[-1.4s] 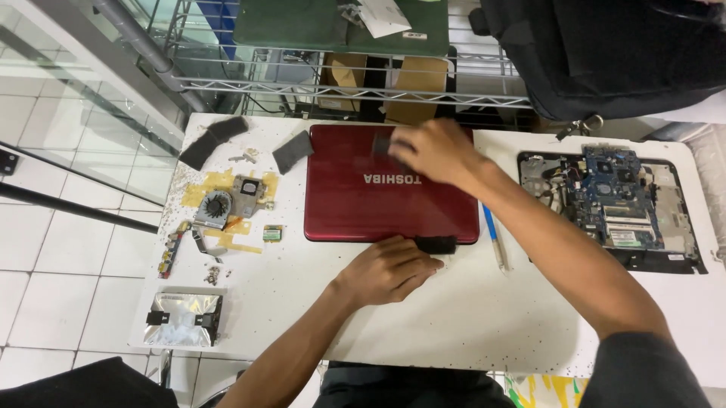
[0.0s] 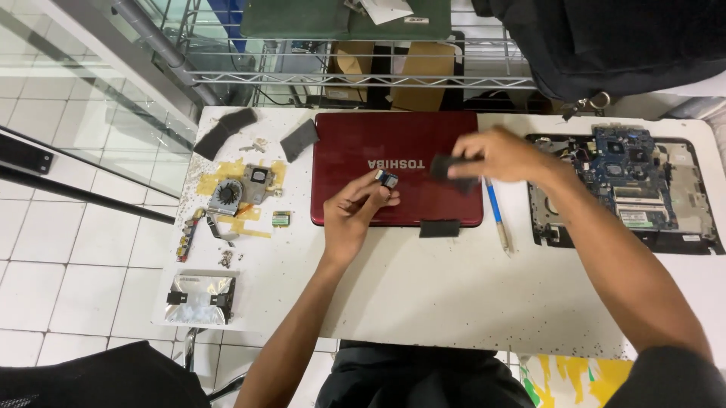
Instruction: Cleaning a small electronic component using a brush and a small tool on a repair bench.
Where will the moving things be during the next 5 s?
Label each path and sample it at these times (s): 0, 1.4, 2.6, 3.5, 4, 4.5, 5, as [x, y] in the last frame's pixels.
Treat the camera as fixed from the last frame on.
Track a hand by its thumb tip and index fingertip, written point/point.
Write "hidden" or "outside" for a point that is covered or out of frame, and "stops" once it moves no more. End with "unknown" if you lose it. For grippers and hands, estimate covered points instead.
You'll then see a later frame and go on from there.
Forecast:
black cleaning pad: [451, 171] [434, 214] outside outside outside outside outside
small black connector board: [387, 180] [388, 234] [298, 256] [306, 251] stops
blue laptop motherboard: [627, 178] [627, 178] [627, 178] [627, 178] [640, 178] [649, 179] [667, 179]
left hand: [385, 192]/[383, 170] [390, 237]/[380, 237] [301, 257]/[297, 251] [570, 245]/[578, 236] [642, 213]/[664, 158] [659, 229]/[682, 152] [677, 227]/[693, 159]
right hand: [443, 178]/[452, 163] [451, 194]/[429, 211] outside/[711, 235] [707, 213]/[714, 223] outside/[720, 220] [718, 228]/[723, 234] [711, 233]/outside

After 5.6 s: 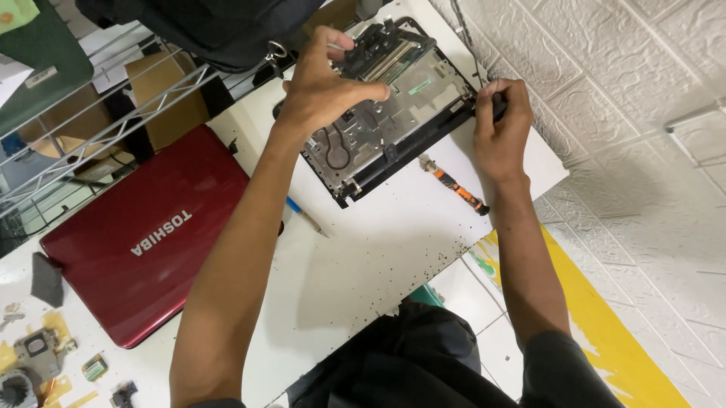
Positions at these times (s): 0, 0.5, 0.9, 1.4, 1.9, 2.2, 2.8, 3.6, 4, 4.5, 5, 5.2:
black cleaning pad: [498, 107] [498, 116] [426, 162] [284, 194] [254, 175] [202, 234] [175, 247] [185, 265] [203, 224] [193, 261] [194, 270] [205, 247]
narrow circuit strip with cable: hidden hidden [344, 134] [112, 198] [99, 222] [130, 247] [150, 270] [120, 263] [114, 262] [128, 260] [148, 255] [133, 237]
blue laptop motherboard: [383, 56] [383, 88] [361, 103] stops
left hand: [385, 98]/[351, 50] [402, 149]/[373, 95] [353, 161]/[364, 139] [163, 196]/[173, 177] [140, 210]/[146, 196] [168, 236]/[173, 233] [176, 241]/[168, 243] [154, 250]/[155, 247] [149, 243]/[154, 241] [167, 248]/[166, 243] [182, 247]/[189, 247] [162, 241]/[172, 234]
right hand: [488, 89]/[484, 92] [480, 95]/[478, 108] [397, 154]/[397, 160] [275, 153]/[251, 174] [259, 183]/[260, 172] [194, 232]/[194, 225] [184, 246]/[160, 228] [186, 252]/[180, 257] [208, 216]/[202, 212] [190, 253]/[192, 249] [188, 253]/[193, 260] [210, 239]/[210, 244]

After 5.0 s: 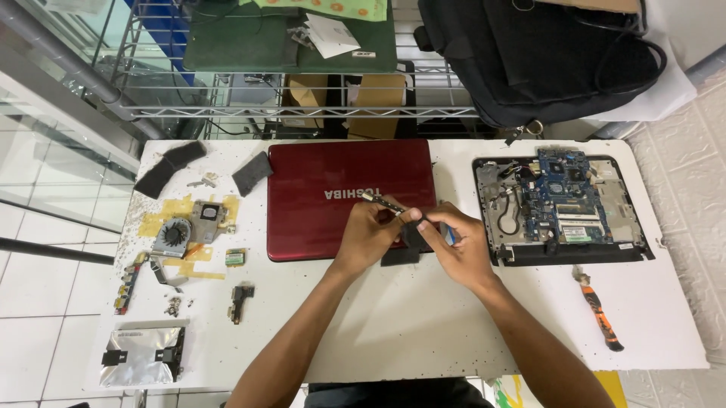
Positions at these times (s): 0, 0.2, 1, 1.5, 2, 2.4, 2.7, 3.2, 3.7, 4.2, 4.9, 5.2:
black cleaning pad: [415, 235] [423, 224] [441, 207] [424, 230] [408, 240] [407, 240] [438, 213] [450, 207] [473, 193] [473, 194] [409, 242] [406, 244]
narrow circuit strip with cable: [387, 204] [397, 187] [465, 158] [428, 187] [388, 204] [382, 191] [469, 148] [483, 141] [495, 161] [493, 165] [409, 199] [389, 185]
left hand: [419, 214]/[414, 217] [420, 202]/[418, 201] [436, 230]/[428, 239] [420, 216]/[409, 203] [421, 207]/[412, 208] [412, 198]/[408, 189] [443, 231]/[434, 233] [447, 234]/[446, 239] [454, 247]/[452, 258] [460, 254]/[458, 268] [405, 194]/[407, 194] [383, 181]/[387, 186]
right hand: [421, 221]/[419, 228] [432, 221]/[428, 224] [449, 201]/[442, 211] [429, 221]/[434, 224] [414, 231]/[423, 241] [414, 229]/[418, 235] [443, 213]/[443, 215] [459, 202]/[451, 205] [484, 183]/[478, 191] [483, 184]/[478, 192] [415, 234]/[420, 240] [410, 236]/[416, 243]

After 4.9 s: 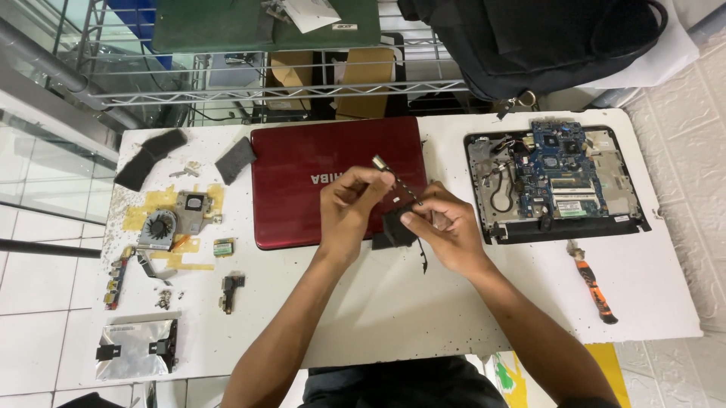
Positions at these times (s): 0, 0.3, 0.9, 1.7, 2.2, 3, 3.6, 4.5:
black cleaning pad: [398, 226] [395, 227] [437, 188] [478, 169] [460, 178] [432, 194] [421, 200] [441, 177]
narrow circuit strip with cable: [396, 180] [375, 166] [484, 114] [506, 134] [490, 140] [461, 144] [423, 143] [460, 148]
left hand: [391, 176]/[394, 175] [368, 163]/[372, 168] [432, 214]/[429, 210] [439, 230]/[446, 241] [442, 217]/[446, 230] [428, 213]/[423, 227] [424, 213]/[414, 231] [427, 218]/[417, 234]
right hand: [404, 216]/[410, 223] [399, 219]/[405, 226] [446, 179]/[441, 187] [490, 167]/[485, 167] [472, 173]/[465, 177] [439, 190]/[435, 188] [425, 197]/[425, 194] [452, 174]/[446, 179]

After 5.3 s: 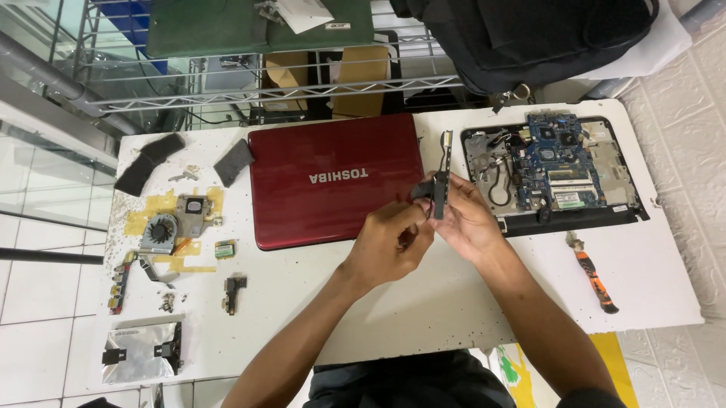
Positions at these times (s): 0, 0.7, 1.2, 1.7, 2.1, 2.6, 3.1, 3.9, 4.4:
black cleaning pad: [432, 192] [409, 213] [428, 188] [430, 183] [428, 183] [419, 197] [428, 181] [427, 201] [411, 208]
narrow circuit strip with cable: [445, 156] [410, 206] [444, 168] [452, 184] [451, 187] [437, 185] [448, 187] [444, 203] [397, 202]
left hand: [430, 222]/[418, 236] [426, 231]/[402, 249] [429, 215]/[414, 224] [428, 211]/[422, 238] [430, 211]/[417, 237] [418, 214]/[406, 239] [426, 209]/[413, 232] [411, 196]/[410, 172] [383, 175]/[404, 182]
right hand: [443, 186]/[427, 181] [413, 209]/[407, 195] [440, 180]/[435, 185] [445, 175]/[440, 182] [441, 173]/[437, 181] [427, 188]/[425, 189] [442, 170]/[437, 173] [427, 194]/[425, 190] [417, 193]/[410, 183]

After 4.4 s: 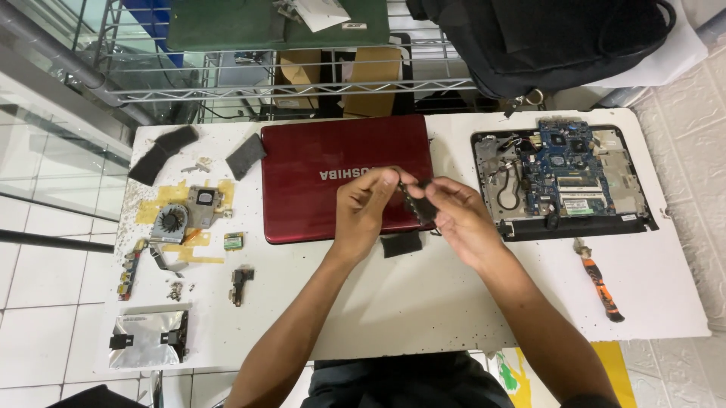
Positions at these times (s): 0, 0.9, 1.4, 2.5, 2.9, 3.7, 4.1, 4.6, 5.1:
black cleaning pad: [422, 206] [437, 189] [467, 170] [500, 175] [455, 175] [469, 163] [467, 165] [445, 174] [481, 154]
narrow circuit strip with cable: [410, 199] [410, 203] [413, 183] [407, 176] [410, 182] [408, 180] [417, 196] [410, 198] [413, 191]
left hand: [398, 171]/[418, 179] [428, 197]/[428, 203] [410, 190]/[419, 185] [403, 178]/[392, 182] [411, 183]/[401, 194] [405, 178]/[397, 179] [424, 194]/[411, 201] [423, 193]/[411, 203] [420, 189]/[407, 195]
right hand: [428, 192]/[422, 182] [439, 195]/[440, 204] [475, 168]/[473, 161] [490, 168]/[498, 164] [457, 171]/[447, 178] [459, 178]/[510, 149] [457, 173]/[456, 177] [432, 183]/[433, 189] [476, 169]/[473, 171]

